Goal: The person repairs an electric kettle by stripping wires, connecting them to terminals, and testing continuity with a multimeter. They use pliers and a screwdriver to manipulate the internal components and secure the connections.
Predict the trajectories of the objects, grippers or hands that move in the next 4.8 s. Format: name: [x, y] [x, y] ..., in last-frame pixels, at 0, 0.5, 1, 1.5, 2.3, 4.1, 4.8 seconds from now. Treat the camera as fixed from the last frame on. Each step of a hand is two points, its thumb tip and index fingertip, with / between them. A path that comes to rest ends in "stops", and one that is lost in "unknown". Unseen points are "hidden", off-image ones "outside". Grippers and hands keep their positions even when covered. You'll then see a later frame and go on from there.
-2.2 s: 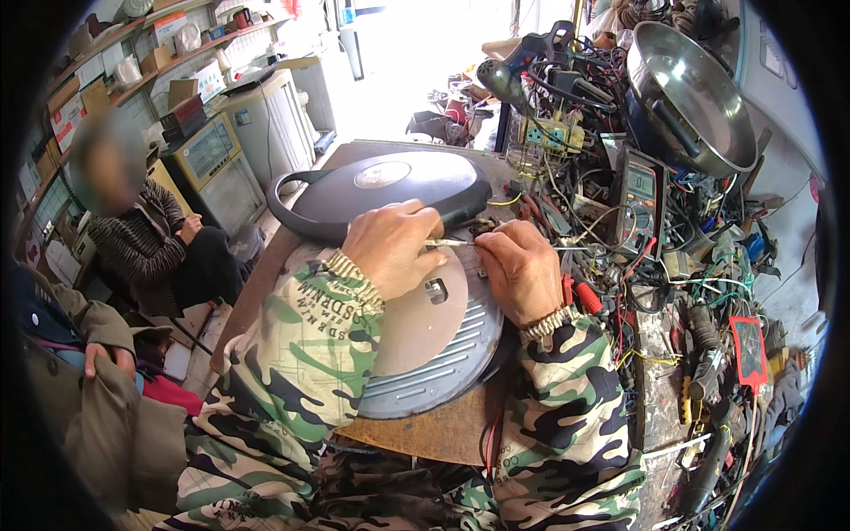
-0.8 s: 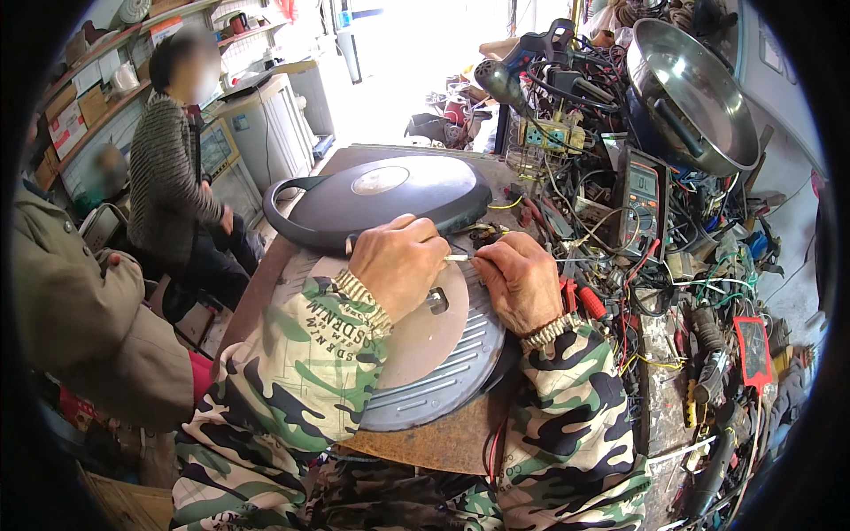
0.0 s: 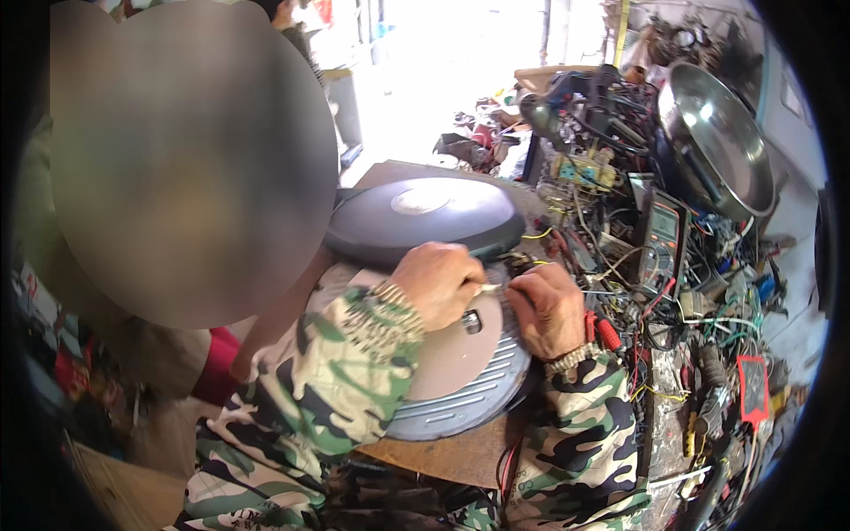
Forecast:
white-sleeved wire with thermal fuse: [487, 288] [505, 287] [523, 286] [510, 281] [496, 280] [506, 282] [494, 268]
thin metal screwdriver: hidden hidden hidden hidden [520, 286] [530, 286] [548, 276]
left hand: [487, 289]/[490, 285] [500, 288]/[505, 286] [505, 280]/[508, 279] [492, 282]/[500, 276] [485, 286]/[494, 275] [487, 284]/[496, 277] [485, 273]/[488, 267]
right hand: [526, 294]/[531, 287] [542, 301]/[547, 298] [542, 297]/[543, 295] [528, 293]/[530, 287] [524, 292]/[528, 286] [528, 289]/[534, 287] [558, 288]/[563, 283]

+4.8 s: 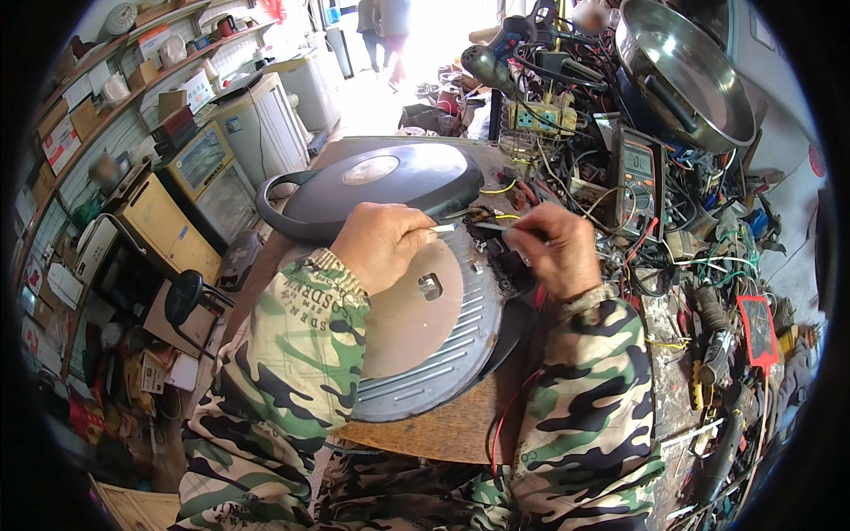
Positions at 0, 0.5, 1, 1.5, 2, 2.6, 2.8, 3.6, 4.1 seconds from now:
white-sleeved wire with thermal fuse: [440, 228] [437, 232] [427, 235] [386, 256] [419, 243] [374, 282] [377, 283] [416, 245] [423, 242]
left hand: [430, 235]/[434, 228] [424, 243]/[431, 237] [410, 251]/[393, 249] [372, 271]/[361, 262] [422, 253]/[422, 243] [406, 255]/[418, 246] [404, 257]/[417, 247] [407, 252]/[405, 251] [393, 257]/[402, 256]
right hand: [515, 239]/[520, 233] [456, 239]/[450, 227] [448, 234]/[441, 225] [450, 239]/[444, 227] [455, 238]/[445, 226] [448, 237]/[439, 226] [448, 238]/[439, 225] [438, 238]/[429, 227] [436, 244]/[430, 234]

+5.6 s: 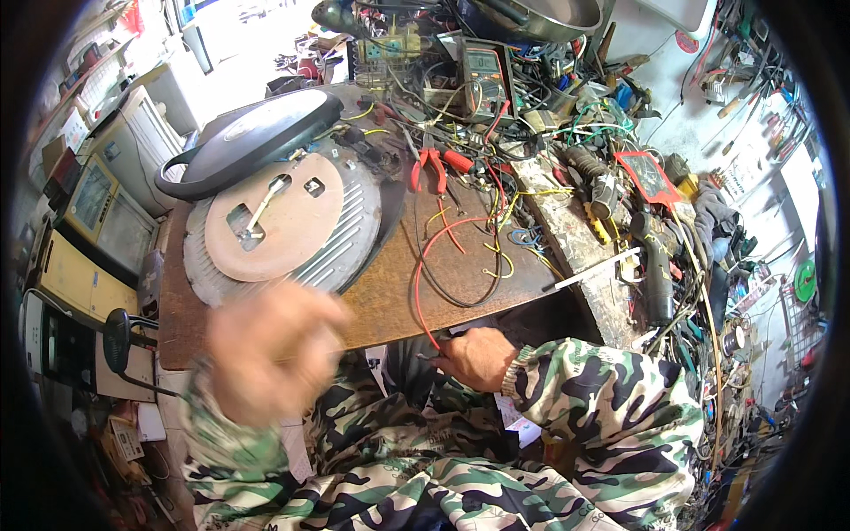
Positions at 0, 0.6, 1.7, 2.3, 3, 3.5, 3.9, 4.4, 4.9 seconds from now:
white-sleeved wire with thermal fuse: [263, 207] [263, 207] [263, 207] [263, 207] [269, 223] [280, 225] [283, 228] [273, 236] [267, 234]
red multimeter probe: [442, 353] [330, 395] [223, 224] [375, 168] [416, 193] [350, 154] [349, 156] [337, 165] [337, 163]
black multimeter probe: hidden hidden [467, 142] [379, 188] [431, 193] [362, 161] [362, 164] [347, 174] [345, 172]
left hand: [317, 329]/[328, 304] [351, 381]/[347, 371] [242, 128]/[255, 165] [268, 133]/[269, 127] [298, 182]/[304, 177] [291, 187]/[302, 180] [293, 189]/[303, 184] [284, 195]/[294, 190] [283, 195]/[292, 189]
right hand: [435, 369]/[454, 359] [451, 318]/[454, 308] [434, 125]/[453, 136] [368, 164]/[372, 163] [395, 206]/[390, 203] [320, 155]/[317, 152] [321, 159]/[314, 153] [310, 165]/[304, 163] [311, 159]/[305, 166]

